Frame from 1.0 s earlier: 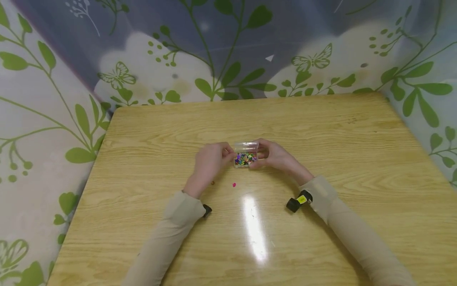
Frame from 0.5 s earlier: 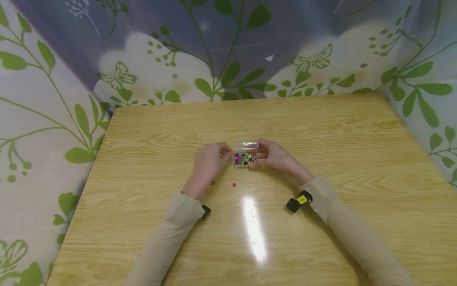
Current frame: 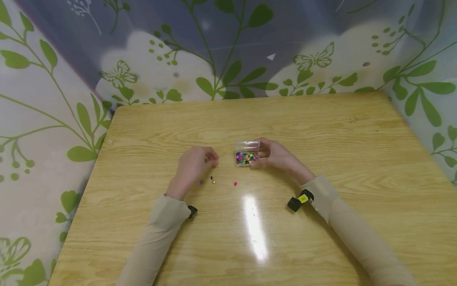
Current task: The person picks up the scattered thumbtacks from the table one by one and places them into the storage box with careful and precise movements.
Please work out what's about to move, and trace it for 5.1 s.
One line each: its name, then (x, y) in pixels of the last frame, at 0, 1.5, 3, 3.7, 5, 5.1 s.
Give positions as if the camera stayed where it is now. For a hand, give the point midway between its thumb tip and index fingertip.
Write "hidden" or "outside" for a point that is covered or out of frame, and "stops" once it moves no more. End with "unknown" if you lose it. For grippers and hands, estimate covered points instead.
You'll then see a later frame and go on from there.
left hand: (219, 160) (235, 157) (214, 167) (220, 159) (232, 150) (225, 150)

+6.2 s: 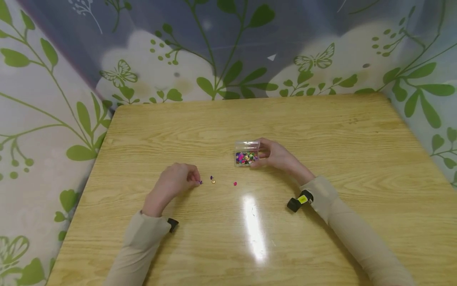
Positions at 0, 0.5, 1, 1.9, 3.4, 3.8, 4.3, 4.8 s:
small dark thumbtack: (201, 182) (201, 182) hidden hidden (203, 183) (202, 176) (213, 162) (241, 157)
left hand: (200, 180) (203, 169) (232, 161) (245, 154) (204, 181) (202, 174) (214, 164) (239, 156)

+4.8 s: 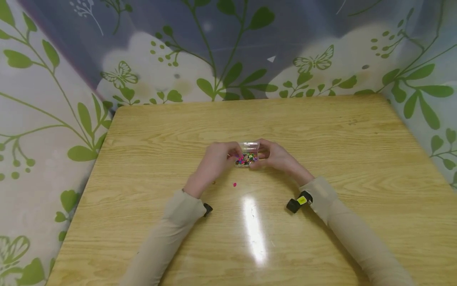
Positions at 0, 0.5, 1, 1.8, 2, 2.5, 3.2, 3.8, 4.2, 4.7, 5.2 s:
dark blue thumbtack: (211, 178) (211, 178) (211, 178) (212, 177) (213, 177) (224, 164) hidden hidden hidden hidden hidden
left hand: (238, 157) (239, 154) (222, 159) (214, 176) (214, 175) (223, 165) (249, 157) (233, 155) (221, 167) (213, 182) (214, 176)

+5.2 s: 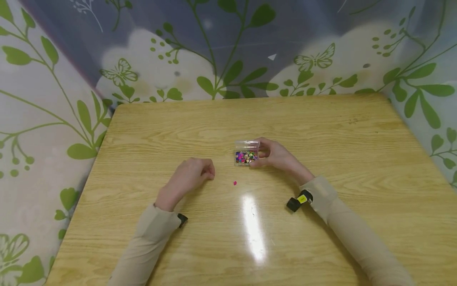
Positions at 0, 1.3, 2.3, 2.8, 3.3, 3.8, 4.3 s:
gold thumbtack: (212, 177) (247, 151) hidden hidden hidden hidden hidden
pink thumbtack: (235, 183) (235, 183) (235, 183) (234, 184) (234, 173) (233, 157) (242, 153)
left hand: (214, 175) (248, 149) (238, 173) (235, 182) (235, 173) (234, 157) (242, 151)

